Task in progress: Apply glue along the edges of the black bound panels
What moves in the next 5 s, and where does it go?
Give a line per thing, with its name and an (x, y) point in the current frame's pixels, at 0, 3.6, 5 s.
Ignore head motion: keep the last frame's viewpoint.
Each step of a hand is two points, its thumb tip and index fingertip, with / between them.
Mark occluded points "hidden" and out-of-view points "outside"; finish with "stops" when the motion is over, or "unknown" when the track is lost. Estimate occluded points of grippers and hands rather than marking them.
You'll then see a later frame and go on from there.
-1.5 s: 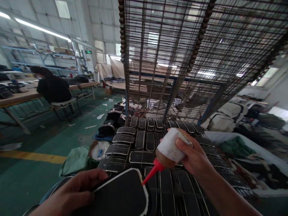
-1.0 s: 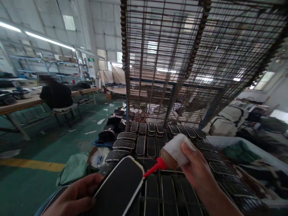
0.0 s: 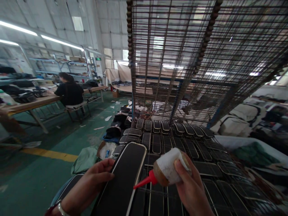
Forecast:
glue bottle with red nozzle: (168, 169) (165, 176) (190, 151)
black panel with white edging: (122, 181) (139, 168) hidden
left hand: (117, 175)/(118, 165) (136, 158)/(136, 157) unknown
right hand: (177, 160)/(176, 151) (166, 159)/(157, 162) (199, 144)/(196, 140)

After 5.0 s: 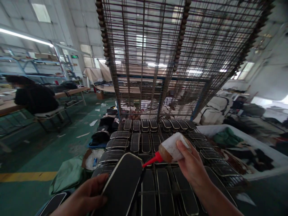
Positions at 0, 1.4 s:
glue bottle with red nozzle: (171, 149) (154, 192)
right hand: (178, 141)/(176, 137) (162, 184)/(161, 164)

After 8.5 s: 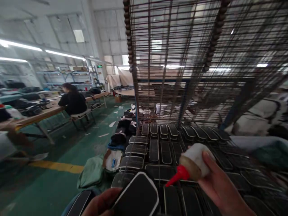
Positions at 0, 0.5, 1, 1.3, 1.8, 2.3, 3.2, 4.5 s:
glue bottle with red nozzle: (194, 164) (187, 162) (188, 165) (191, 168) (200, 177) (198, 165) (184, 199) (179, 192)
black panel with white edging: hidden hidden outside outside (133, 210) (136, 194) (131, 203) (126, 186)
right hand: (203, 152)/(195, 149) (193, 150)/(188, 139) (194, 154)/(189, 142) (197, 158)/(190, 145) (208, 165)/(200, 151) (208, 156)/(207, 151) (195, 191)/(191, 172) (191, 190)/(190, 171)

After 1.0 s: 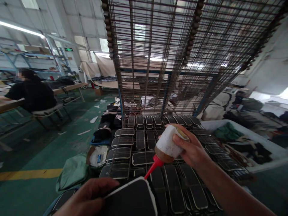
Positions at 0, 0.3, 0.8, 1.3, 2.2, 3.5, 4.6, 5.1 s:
glue bottle with red nozzle: (169, 145) (172, 148) (178, 153) (177, 145) (166, 172) (162, 169) (159, 171) (137, 191)
black panel with white edging: (130, 202) (128, 199) (122, 194) (125, 180) (120, 188) (114, 176) (104, 166) (128, 163)
left hand: (107, 201)/(119, 186) (107, 195)/(119, 182) (105, 185)/(114, 175) (111, 187)/(116, 173) (115, 181)/(115, 166) (104, 182)/(98, 179) (106, 177)/(101, 177) (132, 181)/(128, 175)
right hand: (174, 135)/(170, 127) (176, 138)/(171, 129) (184, 143)/(178, 133) (184, 137)/(184, 133) (174, 164)/(171, 152) (171, 164)/(171, 151) (164, 163)/(160, 162) (147, 177)/(138, 175)

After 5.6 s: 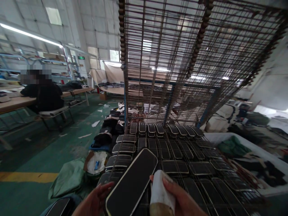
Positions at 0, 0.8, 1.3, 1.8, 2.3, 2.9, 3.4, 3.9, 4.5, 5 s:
glue bottle with red nozzle: (162, 195) (158, 191) (178, 146) (178, 151) (178, 155) (175, 170) (174, 186) (175, 194) (170, 158) hidden
black panel with white edging: (133, 182) (123, 165) (129, 192) hidden hidden (130, 192) (126, 200) (124, 190) (148, 192) (171, 180)
left hand: (104, 189)/(112, 187) (121, 172)/(120, 161) (114, 215)/(127, 189) unknown
right hand: (165, 179)/(154, 178) (162, 177)/(157, 169) (183, 138)/(181, 129) (185, 142)/(183, 135) (184, 147)/(183, 142) (181, 161)/(179, 153) (183, 180)/(178, 162) (187, 192)/(181, 168) (175, 153)/(176, 146) unknown

